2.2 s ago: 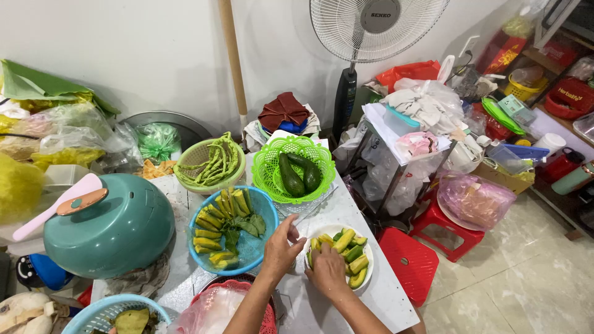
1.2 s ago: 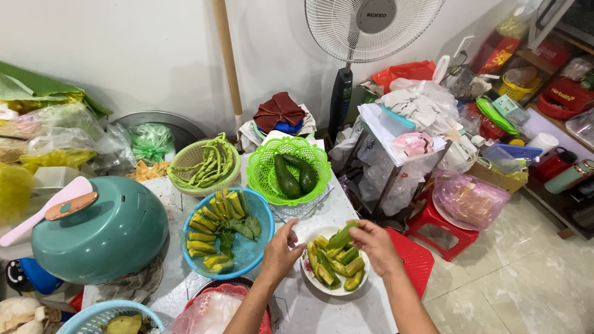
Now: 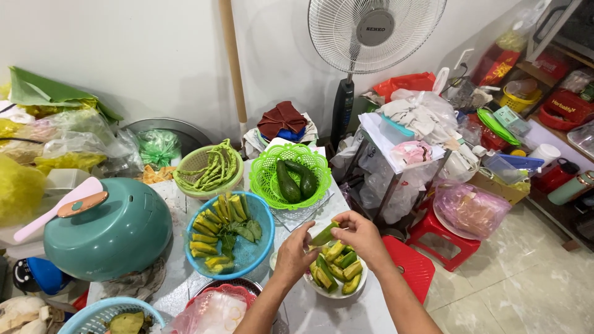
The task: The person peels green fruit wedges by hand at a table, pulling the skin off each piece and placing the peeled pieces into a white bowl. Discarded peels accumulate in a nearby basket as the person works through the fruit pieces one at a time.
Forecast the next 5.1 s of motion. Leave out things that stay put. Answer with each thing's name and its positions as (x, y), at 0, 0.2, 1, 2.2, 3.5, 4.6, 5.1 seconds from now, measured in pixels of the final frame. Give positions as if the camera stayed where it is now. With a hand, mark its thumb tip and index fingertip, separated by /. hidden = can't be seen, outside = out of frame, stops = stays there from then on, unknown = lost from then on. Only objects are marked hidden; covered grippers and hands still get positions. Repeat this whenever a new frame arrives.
small clear plastic bag: (317, 233) (319, 235) (332, 240) (361, 242) (356, 226) (241, 206) (237, 228)
slim green avocado wedge: (324, 235) (323, 236) (331, 247) (359, 243) (352, 227) (240, 222) (235, 242)
left hand: (318, 252)/(312, 222) (326, 249)/(317, 219) (332, 227)/(332, 227) (337, 227)/(343, 225) (336, 214)/(342, 204) (244, 207)/(258, 197) unknown
right hand: (334, 231)/(334, 222) (332, 231)/(333, 223) (345, 236)/(342, 236) (386, 239)/(387, 233) (380, 222)/(375, 216) (275, 185)/(267, 182) unknown

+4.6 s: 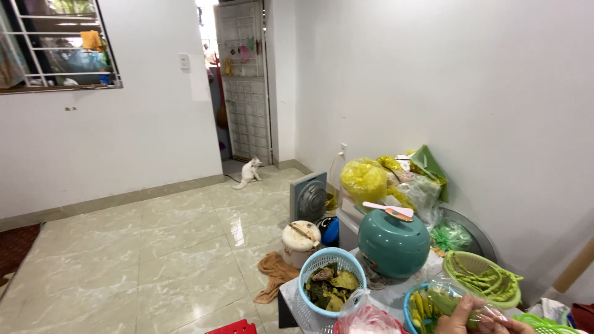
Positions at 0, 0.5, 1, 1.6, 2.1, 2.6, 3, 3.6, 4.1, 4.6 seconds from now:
small clear plastic bag: (457, 299) (441, 307) (423, 316) outside outside outside outside outside outside outside
slim green avocado wedge: (449, 302) (433, 309) (417, 316) outside outside outside outside outside outside outside

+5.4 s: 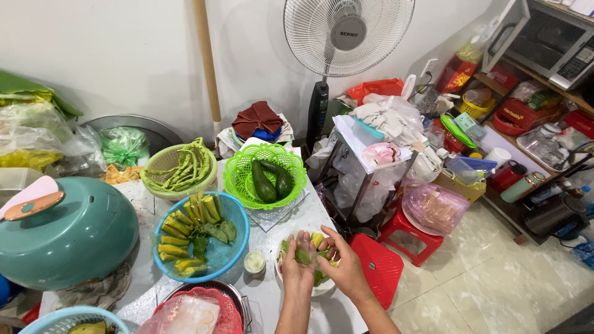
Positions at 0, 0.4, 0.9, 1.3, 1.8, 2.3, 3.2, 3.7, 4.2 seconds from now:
small clear plastic bag: (305, 255) (303, 256) (305, 256) (309, 255) (312, 250) (308, 260) (292, 261) (289, 266) (288, 271)
slim green avocado wedge: (299, 254) (295, 255) (297, 255) (300, 253) (306, 253) (304, 266) (286, 271) (283, 277) (282, 282)
left hand: (293, 242)/(292, 235) (286, 243)/(288, 237) (289, 241)/(292, 235) (292, 240)/(295, 235) (280, 246)/(296, 243) (289, 262)/(297, 255) (275, 266)/(276, 254) (270, 269)/(276, 264) (270, 272)/(276, 271)
right hand: (319, 261)/(322, 229) (324, 257)/(324, 224) (325, 266)/(329, 229) (326, 264)/(331, 228) (340, 243)/(339, 210) (321, 236)/(317, 206) (309, 231)/(305, 211) (328, 239)/(330, 231) (317, 239)/(320, 233)

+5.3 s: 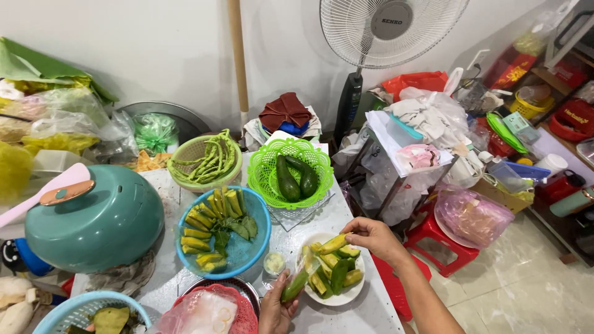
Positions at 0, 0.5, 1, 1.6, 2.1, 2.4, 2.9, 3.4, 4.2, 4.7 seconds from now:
yellow-fleshed avocado wedge: (331, 245) (319, 259) (309, 264) (310, 268) (306, 269) (301, 272) (297, 275) (299, 278) (290, 276) (290, 276)
left hand: (281, 276)/(289, 273) (283, 275)/(292, 271) (285, 273)/(298, 272) (290, 275)/(299, 268) (286, 272)/(296, 264) (286, 272)/(296, 263) (264, 273)/(301, 265) (275, 271)/(305, 270) (272, 273)/(289, 267) (272, 274)/(286, 265)
right hand: (347, 238)/(345, 233) (332, 247)/(329, 242) (325, 258)/(318, 249) (325, 259)/(320, 248) (322, 260)/(321, 248) (317, 267)/(316, 251) (319, 262)/(313, 246) (325, 267)/(316, 250) (339, 252)/(337, 242) (340, 279)/(342, 266)

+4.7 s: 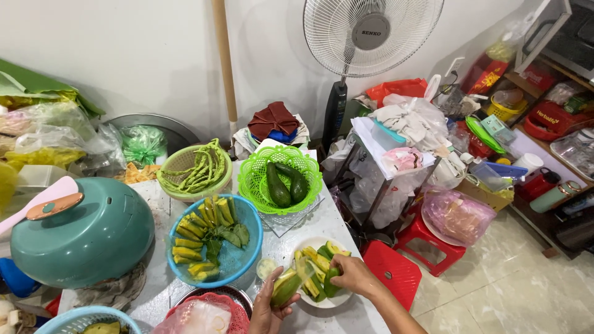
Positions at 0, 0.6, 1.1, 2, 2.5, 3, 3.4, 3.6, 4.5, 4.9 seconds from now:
small clear plastic bag: (291, 283) (296, 283) (296, 282) (304, 283) (302, 288) (303, 288) (300, 287) (302, 287) (313, 283) (311, 277)
slim green avocado wedge: (286, 290) (291, 291) (290, 291) (296, 296) (298, 297) (299, 297) (298, 297) (297, 297) (314, 293) (312, 286)
yellow-fleshed avocado wedge: (283, 279) (289, 280) (288, 280) (295, 285) (296, 287) (296, 286) (292, 288) (291, 289) (300, 289) (299, 285)
broad green avocado wedge: (331, 281) (335, 263) (343, 253) (340, 269) (334, 273) (324, 273) (319, 275) (321, 277) (328, 274) (323, 265)
left hand: (266, 280)/(280, 270) (272, 278)/(284, 269) (272, 278)/(285, 270) (277, 278)/(296, 275) (280, 278)/(298, 277) (278, 277)/(300, 275) (273, 276)/(295, 272) (271, 276)/(295, 272) (307, 290)/(304, 269) (274, 267)/(303, 258)
right hand: (333, 281)/(335, 269) (350, 258)/(345, 249) (356, 246)/(351, 235) (344, 279)/(330, 259) (339, 279)/(325, 264) (334, 272)/(328, 263) (330, 271)/(325, 264) (334, 270)/(329, 266) (337, 268)/(331, 262) (329, 254)/(327, 243)

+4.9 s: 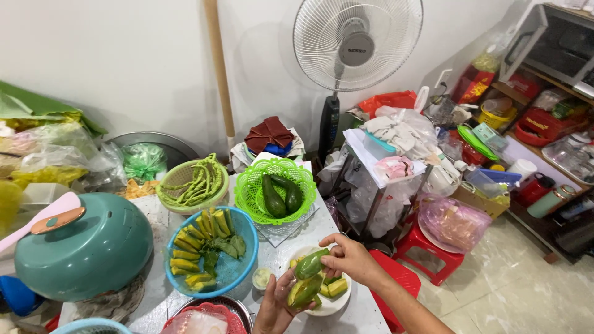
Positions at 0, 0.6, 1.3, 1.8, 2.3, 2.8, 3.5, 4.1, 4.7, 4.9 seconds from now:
small clear plastic bag: (306, 282) (307, 279) (318, 278) (317, 272) (311, 268) (315, 264) (325, 275) (325, 277) (327, 288) (317, 282)
slim green avocado wedge: (308, 292) (308, 289) (318, 289) (321, 278) hidden hidden hidden (318, 290) (320, 295) hidden
broad green avocado wedge: (312, 264) (308, 259) (318, 265) (315, 263) (311, 267) (315, 268) (330, 281) (333, 286) (336, 294) (322, 285)
left hand: (271, 274)/(299, 264) (281, 278)/(303, 259) (308, 261)/(318, 253) (302, 256)/(306, 254) (301, 252)/(303, 251) (309, 250)/(311, 252) (327, 265)/(327, 257) (323, 268)/(327, 266) (309, 270)/(324, 267) (303, 271)/(335, 278)
right hand: (323, 258)/(321, 248) (321, 251)/(314, 242) (326, 256)/(320, 249) (320, 251)/(317, 246) (320, 263)/(315, 256) (327, 262)/(323, 257) (327, 257)/(325, 253) (329, 259)/(329, 255) (325, 268)/(326, 264) (324, 273)/(323, 269)

